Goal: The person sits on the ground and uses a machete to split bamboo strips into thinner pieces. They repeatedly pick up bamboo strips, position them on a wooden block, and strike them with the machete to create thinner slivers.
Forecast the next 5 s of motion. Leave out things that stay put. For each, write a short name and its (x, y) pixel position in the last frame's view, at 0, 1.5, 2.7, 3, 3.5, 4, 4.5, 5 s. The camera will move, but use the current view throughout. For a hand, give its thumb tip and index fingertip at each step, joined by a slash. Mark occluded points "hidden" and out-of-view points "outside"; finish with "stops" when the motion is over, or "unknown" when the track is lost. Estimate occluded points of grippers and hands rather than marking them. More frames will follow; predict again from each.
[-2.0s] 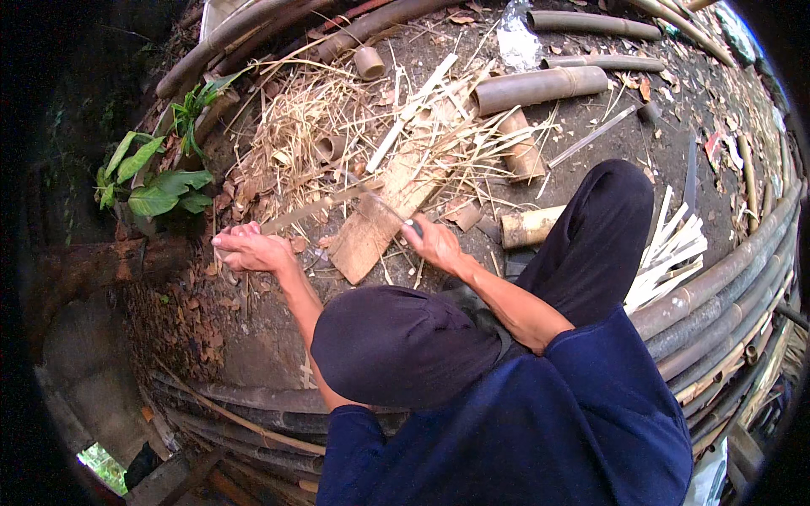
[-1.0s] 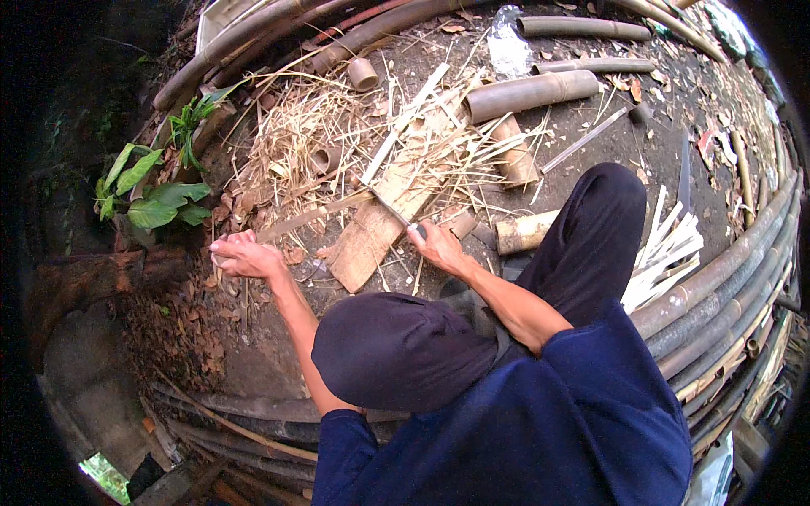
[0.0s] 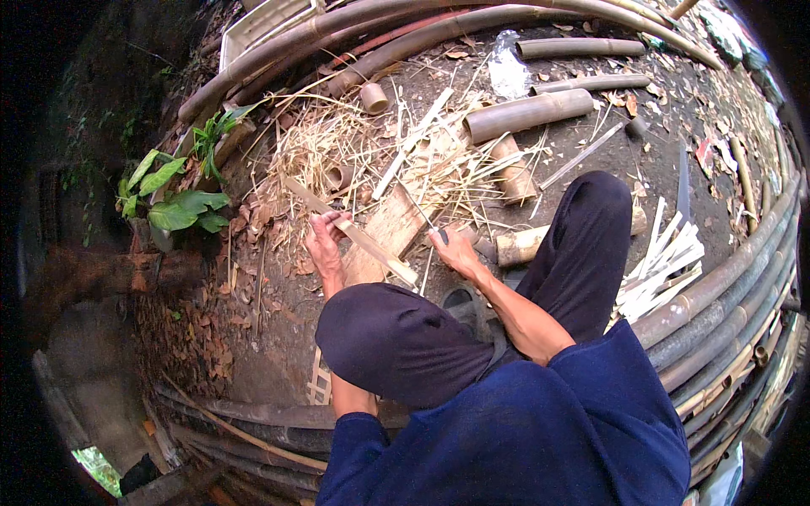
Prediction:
machete with black handle: (421, 214) (305, 231) (363, 228) (375, 233) (390, 218) (410, 205) (428, 214) (409, 144)
flat bamboo strip: (351, 230) (339, 234) (344, 226) (337, 232) (342, 229) (340, 228) (347, 216) (349, 187)
left hand: (311, 217)/(334, 211) (259, 246)/(284, 248) (251, 245)/(280, 250) (244, 253)/(274, 257) (249, 249)/(277, 258) (250, 246)/(276, 253) (258, 225)/(280, 219) (328, 169)/(342, 160)
right hand: (432, 233)/(442, 239) (362, 266)/(365, 251) (396, 255)/(402, 246) (399, 248)/(409, 248) (410, 240)/(419, 236) (426, 231)/(436, 230) (438, 231)/(448, 232) (444, 199)/(445, 190)

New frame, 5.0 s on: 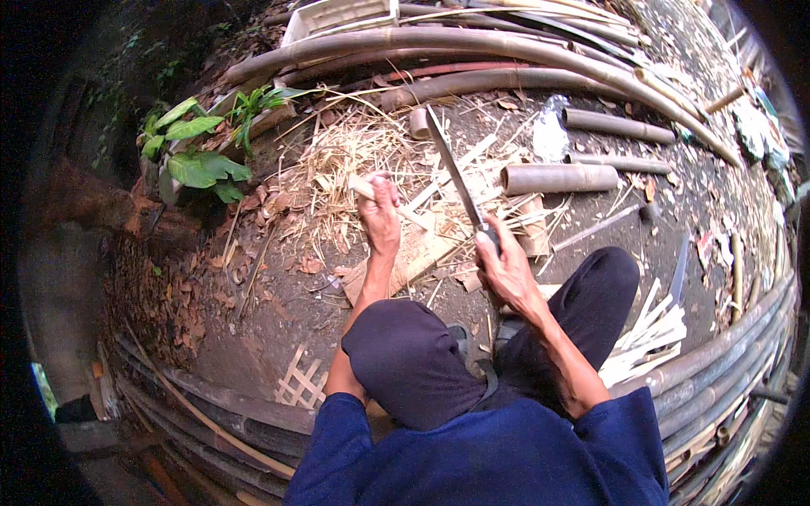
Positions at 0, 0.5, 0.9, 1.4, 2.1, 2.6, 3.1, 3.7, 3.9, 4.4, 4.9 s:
machete with black handle: (458, 180) (430, 174) (433, 186) (438, 184) (418, 167) (417, 177) (428, 155) (430, 165) (440, 160) (445, 175) (458, 180)
flat bamboo strip: (390, 204) (415, 200) (421, 207) (426, 205) (420, 196) (426, 210) (425, 181) (427, 193) (435, 189) (441, 188) (455, 169)
left hand: (376, 181)/(389, 176) (405, 200)/(427, 212) (415, 203)/(435, 214) (421, 203)/(440, 213) (415, 197)/(436, 202) (440, 225)/(418, 200) (424, 229)/(410, 203) (441, 116)/(418, 126) (453, 107)/(431, 123) (461, 101)/(448, 121) (461, 101)/(453, 116)
right hand: (478, 240)/(478, 231) (479, 246)/(470, 211) (479, 241)/(464, 224) (478, 250)/(470, 223) (468, 258)/(463, 217) (463, 257)/(456, 224) (480, 237)/(471, 213) (461, 211)/(463, 197) (470, 205)/(470, 190) (468, 216)/(473, 212) (476, 216)/(477, 210)

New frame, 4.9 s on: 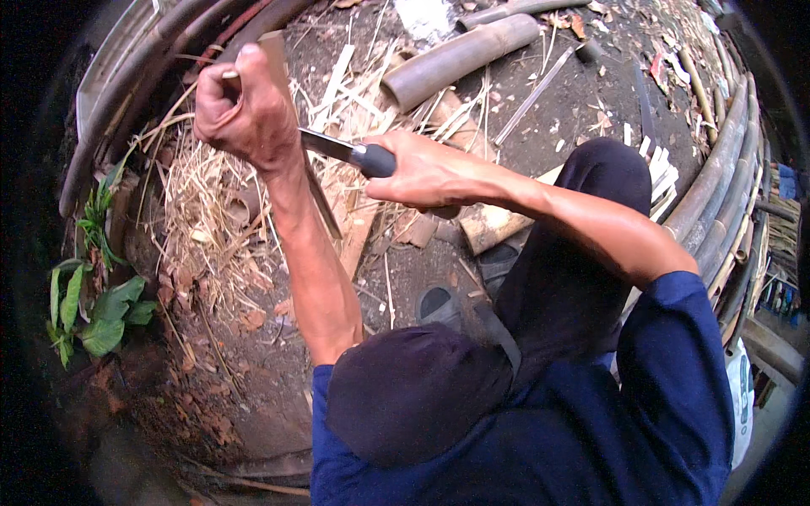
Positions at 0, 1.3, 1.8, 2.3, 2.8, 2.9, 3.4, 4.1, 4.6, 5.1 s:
machete with black handle: (327, 145) (327, 170) (314, 177) (353, 221) (383, 258) stops
flat bamboo strip: (304, 152) (295, 147) (278, 167) (314, 178) (210, 211) (192, 228) (202, 253) (552, 146) (541, 139) (538, 132)
left hand: (246, 50)/(251, 79) (248, 37)/(257, 66) (249, 69)/(244, 82) (308, 65)/(292, 74) (94, 183)/(109, 195) (69, 217)/(82, 229) unknown
right hand: (375, 190)/(374, 176) (373, 210)/(378, 200) (356, 201)/(353, 185) (395, 231)/(392, 225) (343, 242)/(342, 161) (324, 241)/(316, 154) (391, 229)/(377, 189) (634, 150)/(643, 138) (624, 164)/(631, 162) (609, 164)/(616, 158)

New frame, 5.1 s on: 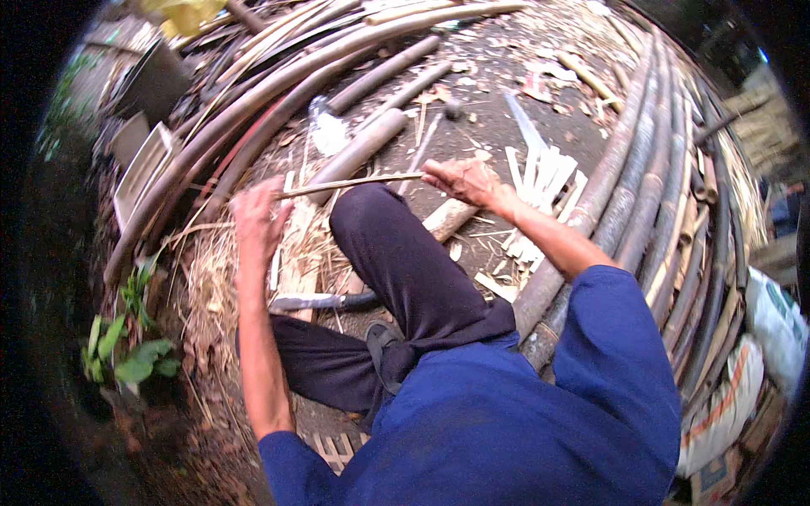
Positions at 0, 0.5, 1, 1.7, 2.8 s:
machete with black handle: (323, 302) (323, 302) (323, 302) (326, 305) (288, 296)
flat bamboo strip: (352, 182) (537, 204) hidden hidden hidden
flat bamboo strip: (277, 247) (277, 247) (277, 247) (280, 231) (207, 304)
left hand: (290, 203)/(280, 178) (264, 262)/(263, 253) (231, 292)/(231, 287) (283, 284)/(278, 280) (171, 327)/(181, 317)
right hand: (429, 179)/(439, 172) (530, 229)/(534, 235) (519, 181)/(526, 173) (372, 315)/(364, 295) (301, 309)/(307, 299)

